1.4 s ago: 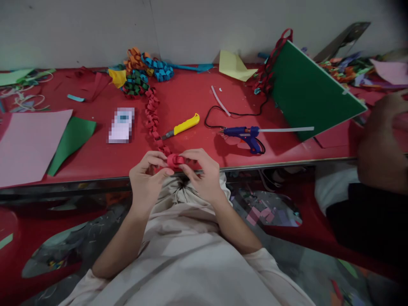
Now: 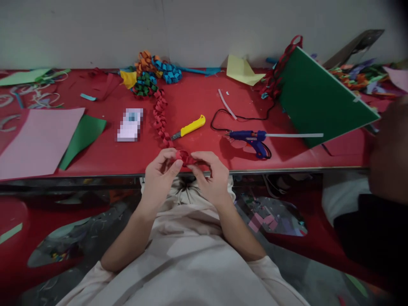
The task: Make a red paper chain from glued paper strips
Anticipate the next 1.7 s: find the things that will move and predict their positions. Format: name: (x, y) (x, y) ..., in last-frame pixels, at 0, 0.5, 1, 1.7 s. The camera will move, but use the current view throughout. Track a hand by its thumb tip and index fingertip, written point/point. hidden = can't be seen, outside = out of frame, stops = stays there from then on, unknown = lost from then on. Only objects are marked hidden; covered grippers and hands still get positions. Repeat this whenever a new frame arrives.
left hand: (182, 161)/(178, 156) (182, 169)/(180, 169) (179, 168)/(180, 167) (182, 167)/(181, 164)
right hand: (191, 165)/(190, 155) (188, 168)/(189, 166) (190, 167)/(192, 170) (189, 171)/(192, 164)

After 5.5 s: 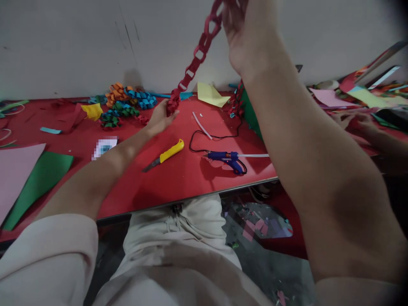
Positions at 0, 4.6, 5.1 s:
red paper chain: (187, 78) (160, 119) (160, 119)

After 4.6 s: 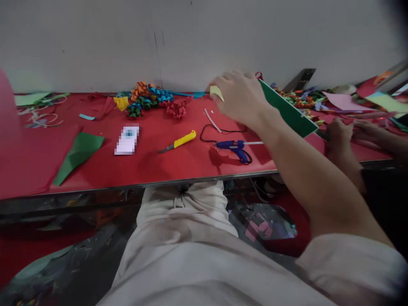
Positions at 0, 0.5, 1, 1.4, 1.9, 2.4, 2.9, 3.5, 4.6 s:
pink paper sheet: hidden (133, 136) (180, 176) (176, 178) (175, 169) (188, 172) stops
blue hot glue gun: (234, 148) (231, 146) (241, 140) stops
yellow utility knife: (180, 142) (180, 142) (180, 142) (176, 144) (181, 132) stops
right hand: (211, 94)/(211, 87) (235, 156)/(238, 149) (248, 150)/(251, 142) (184, 144)/(179, 139) (177, 155)/(175, 151) (181, 156)/(174, 155) (183, 158)/(178, 158) (189, 163)/(179, 158) (196, 162)/(186, 160)

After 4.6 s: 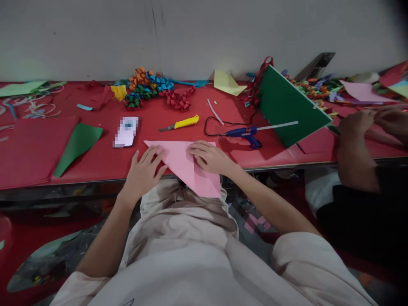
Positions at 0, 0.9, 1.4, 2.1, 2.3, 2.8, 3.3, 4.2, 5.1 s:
pink paper sheet: (190, 167) (184, 163) (186, 166) (187, 168) (190, 169) (198, 175) (194, 177) (189, 175) (194, 159)
left hand: (165, 166)/(167, 150) (154, 141)/(148, 132) (155, 144)/(145, 138) (139, 144)/(132, 139) (139, 145)/(130, 142) (142, 161)/(137, 155) (139, 163)/(135, 156) (137, 162)/(134, 154) (162, 155)/(164, 146)
right hand: (197, 156)/(186, 154) (188, 154)/(189, 143) (194, 155)/(193, 149) (201, 152)/(194, 147) (202, 153)/(195, 148) (214, 160)/(207, 157) (211, 159)/(208, 158) (210, 161)/(207, 157) (191, 141)/(187, 140)

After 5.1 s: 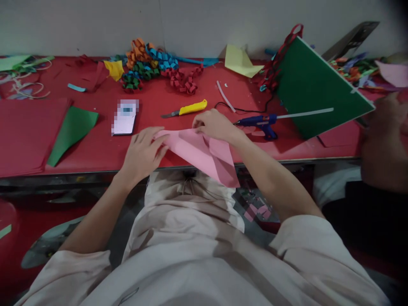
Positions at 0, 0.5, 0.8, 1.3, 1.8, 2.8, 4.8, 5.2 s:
pink paper sheet: (201, 151) (190, 150) (199, 143) (191, 155) (189, 139) (190, 144) (185, 150) (182, 150)
left hand: (165, 146)/(168, 135) (168, 157)/(174, 142) (163, 155)/(171, 143) (168, 173)/(169, 156) (163, 170)/(166, 151) (152, 169)/(150, 157) unknown
right hand: (198, 130)/(193, 129) (183, 135)/(180, 131) (175, 164)/(171, 155) (204, 143)/(194, 138) (174, 167)/(166, 156) (198, 167)/(193, 164) (219, 168)/(211, 166) (214, 170)/(210, 167)

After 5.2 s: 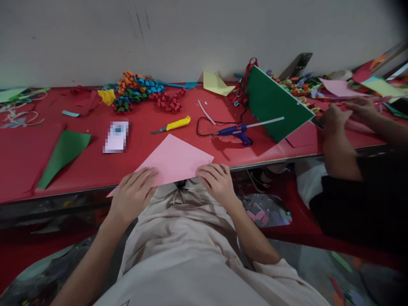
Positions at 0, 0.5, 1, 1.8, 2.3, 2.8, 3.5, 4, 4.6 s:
pink paper sheet: (170, 161) (160, 161) (158, 156) (155, 155) (156, 155) (155, 155) (158, 157) stops
yellow utility knife: (173, 126) (170, 126) (189, 121) (187, 153) (188, 153) (189, 154) (201, 157) (215, 160) (214, 142)
left hand: (154, 186)/(161, 173) (164, 182)/(170, 169) (171, 177)/(172, 163) (172, 175)/(173, 162) (172, 176)/(175, 163) (175, 177)/(179, 165) (177, 178)/(181, 163) (177, 178)/(181, 164) (162, 178)/(173, 168)
right hand: (200, 177)/(197, 174) (182, 124)/(174, 120) (195, 122)/(188, 119) (194, 156)/(184, 149) (198, 156)/(186, 150) (199, 157)/(187, 151) (211, 161)/(199, 155) (227, 165)/(214, 158) (225, 153)/(214, 141)

